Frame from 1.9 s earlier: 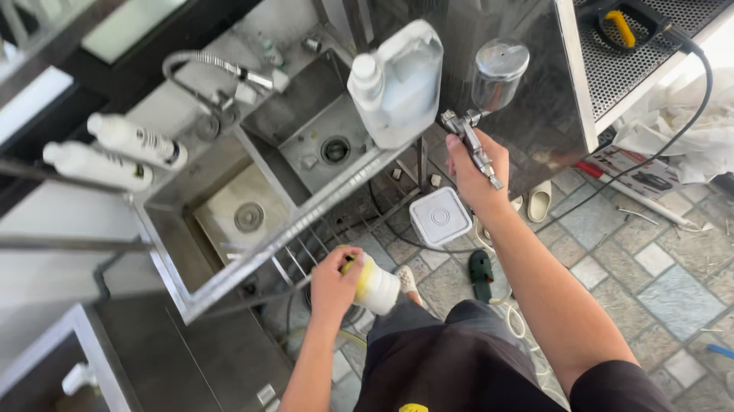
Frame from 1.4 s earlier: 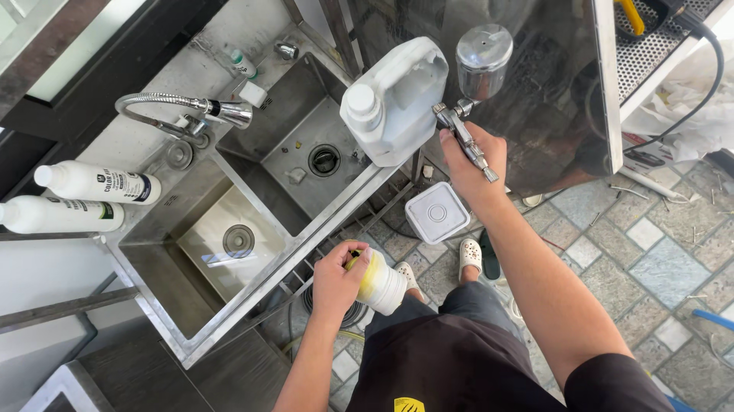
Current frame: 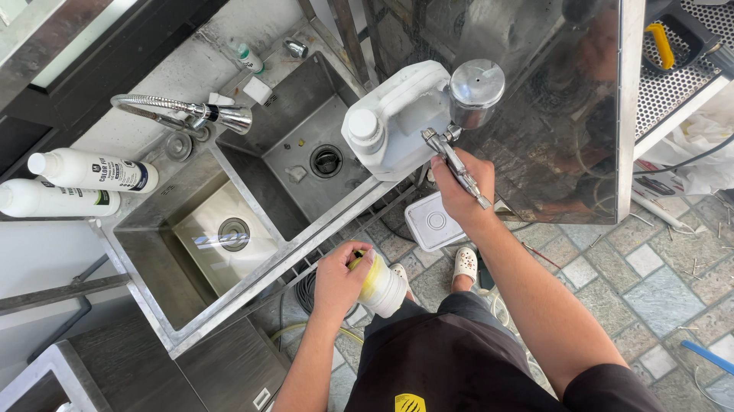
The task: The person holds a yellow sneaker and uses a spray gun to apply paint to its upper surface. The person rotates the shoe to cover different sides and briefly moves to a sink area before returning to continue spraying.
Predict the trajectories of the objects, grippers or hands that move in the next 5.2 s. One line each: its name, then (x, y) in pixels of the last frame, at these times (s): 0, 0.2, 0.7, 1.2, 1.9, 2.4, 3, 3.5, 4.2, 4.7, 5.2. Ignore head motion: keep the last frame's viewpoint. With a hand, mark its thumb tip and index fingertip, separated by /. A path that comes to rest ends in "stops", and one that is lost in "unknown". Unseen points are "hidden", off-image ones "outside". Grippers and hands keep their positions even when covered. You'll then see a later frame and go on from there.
metal spray gun with paint cup: (447, 148) (444, 152) (446, 147) (459, 142) (459, 146) (450, 151) (442, 140) (431, 149) (458, 209) (457, 211) (481, 254)
left hand: (373, 255)/(370, 250) (374, 256)/(371, 250) (374, 258)/(372, 254) (373, 259)/(371, 254) (374, 257)/(371, 252) (375, 258)/(371, 253) (372, 261)/(367, 256) (369, 261)/(366, 257) (366, 262)/(363, 262) (364, 265)/(362, 265) (389, 254)/(388, 247)
right hand: (436, 160)/(436, 171) (432, 163)/(430, 169) (435, 158)/(434, 166) (446, 151)/(456, 170) (447, 157)/(455, 175) (439, 163)/(440, 170) (428, 148)/(438, 167) (421, 161)/(421, 169) (441, 213)/(449, 222) (445, 216)/(452, 229) (460, 271)/(470, 276)

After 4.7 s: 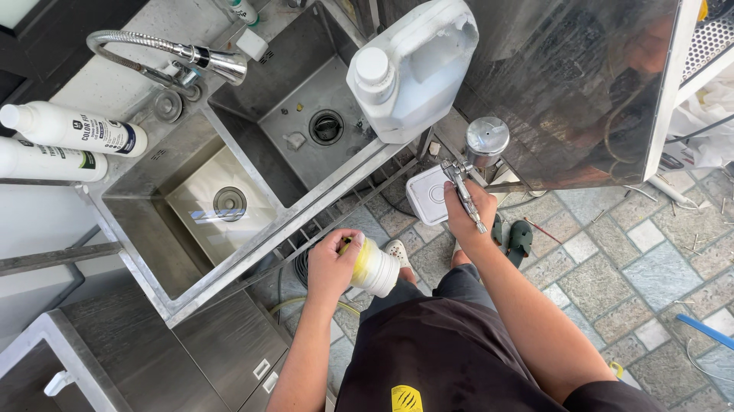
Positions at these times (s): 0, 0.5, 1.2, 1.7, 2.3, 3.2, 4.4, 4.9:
yellow sneaker with white sole: (372, 265) (380, 264) (422, 268) (419, 252) (423, 252) (429, 248) (395, 249) (405, 244)
metal spray gun with paint cup: (461, 179) (487, 225) (507, 249) (502, 242) (495, 236) (488, 223) (474, 149) (475, 155)
left hand: (362, 237)/(359, 237) (389, 225)/(388, 217) (457, 267)/(463, 248) (447, 251)/(455, 237) (445, 244)/(444, 232) (440, 233)/(437, 221) (400, 208)/(391, 207) (419, 209)/(412, 198)
right hand: (448, 184)/(455, 198) (464, 242)/(475, 248) (485, 272)/(484, 259) (489, 266)/(481, 255) (477, 253)/(485, 243) (472, 239)/(481, 236) (455, 156)/(463, 162) (464, 170)/(455, 171)

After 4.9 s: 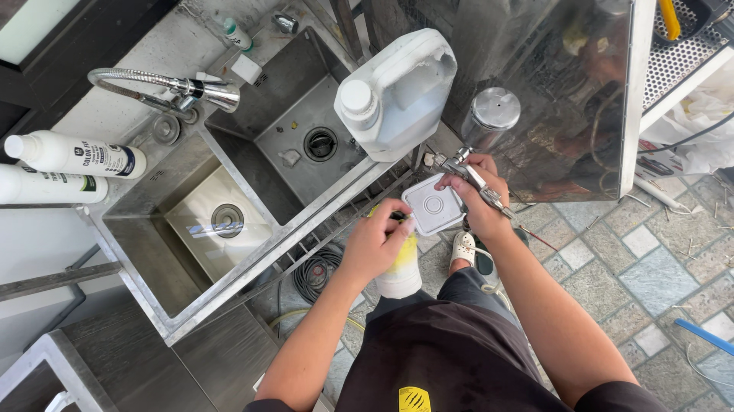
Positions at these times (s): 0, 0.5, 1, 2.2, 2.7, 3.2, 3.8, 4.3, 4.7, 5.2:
yellow sneaker with white sole: (400, 259) (432, 248) (431, 254) (434, 248) (423, 250) (423, 248) (431, 248) (437, 245) (437, 241) (431, 231)
metal spray gun with paint cup: (464, 171) (470, 177) (460, 185) (452, 170) (433, 173) (452, 179) (466, 173) (474, 167) (470, 151) (454, 130)
left hand: (412, 224)/(405, 213) (459, 222)/(455, 214) (453, 228)/(451, 223) (449, 219)/(456, 210) (437, 222)/(444, 217) (448, 224)/(450, 218) (458, 223)/(462, 217) (461, 219)/(465, 217) (457, 209)/(464, 202) (450, 194)/(453, 190)
right hand: (455, 185)/(446, 186) (470, 194)/(457, 195) (447, 192)/(452, 194) (443, 182)/(447, 191) (423, 185)/(428, 190) (441, 190)/(436, 192) (454, 183)/(451, 190) (458, 175)/(467, 187) (456, 160)/(460, 171) (439, 137)/(449, 154)

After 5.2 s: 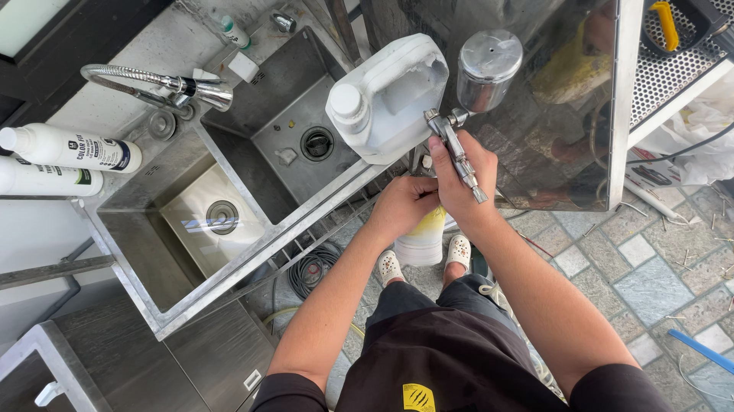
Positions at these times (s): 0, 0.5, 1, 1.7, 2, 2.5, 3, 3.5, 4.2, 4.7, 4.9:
metal spray gun with paint cup: (448, 134) (432, 138) (451, 135) (455, 134) (454, 134) (445, 139) (435, 138) stops
right hand: (433, 141)/(442, 158) (421, 149)/(423, 158) (437, 145)/(443, 161) (436, 146)/(447, 154) (436, 146)/(445, 156) (429, 148)/(438, 160) (423, 151)/(429, 162) (428, 152)/(427, 158) (418, 150)/(426, 160) (420, 149)/(421, 155) (422, 148)/(428, 158)

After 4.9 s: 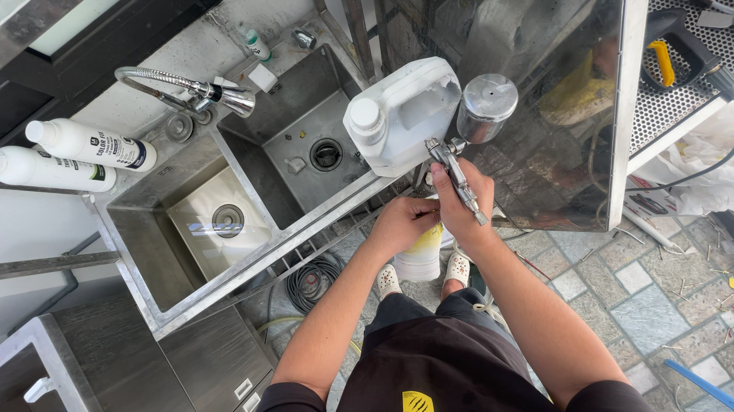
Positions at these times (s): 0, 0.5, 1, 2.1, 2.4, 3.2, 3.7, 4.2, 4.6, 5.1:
yellow sneaker with white sole: (422, 248) (418, 254) (406, 262) (410, 261) (411, 259) (422, 260) (418, 262) (394, 270) (362, 290) (354, 293)
metal spray gun with paint cup: (448, 158) (456, 155) (449, 150) (465, 150) (470, 154) (454, 166) (448, 169) (463, 147) (446, 157) (456, 155)
left hand: (442, 216)/(446, 211) (441, 220)/(444, 211) (425, 231)/(429, 214) (435, 230)/(438, 217) (435, 229)/(438, 213) (451, 227)/(450, 218) (447, 230)/(447, 220) (411, 237)/(408, 230) (365, 257)/(363, 253) (356, 261)/(349, 256)
right hand: (434, 167)/(439, 176) (441, 162)/(445, 171) (434, 158)/(443, 171) (450, 158)/(456, 171) (454, 163)/(453, 170) (447, 178)/(430, 178) (442, 181)/(426, 181) (446, 156)/(453, 171) (431, 167)/(434, 180) (441, 164)/(444, 177)

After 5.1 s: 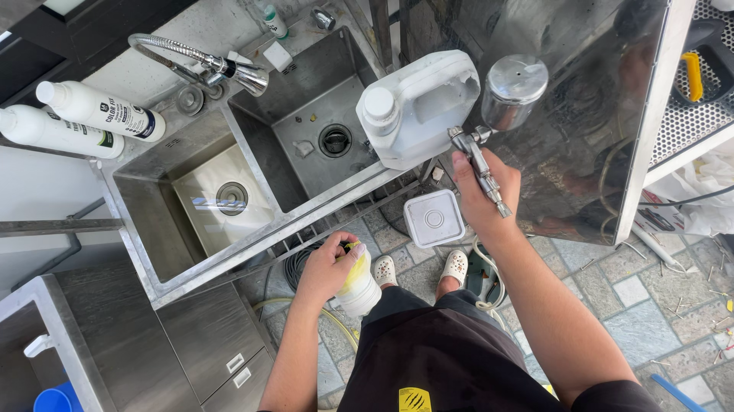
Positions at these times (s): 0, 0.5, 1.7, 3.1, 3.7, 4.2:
yellow sneaker with white sole: (357, 280) (356, 284) (361, 290) (386, 300) (396, 293) (425, 293)
metal spray gun with paint cup: (473, 148) (489, 146) (497, 220) (490, 229) (490, 233) (496, 226)
left hand: (362, 249)/(354, 243) (365, 255)/(353, 246) (366, 270)/(355, 255) (386, 281)/(377, 274) (391, 267)/(394, 271) (449, 272)/(450, 260)
right hand: (457, 155)/(458, 169) (472, 151)/(486, 175) (482, 222)/(487, 226) (480, 234)/(484, 239) (481, 241)/(481, 242) (493, 241)/(480, 245)

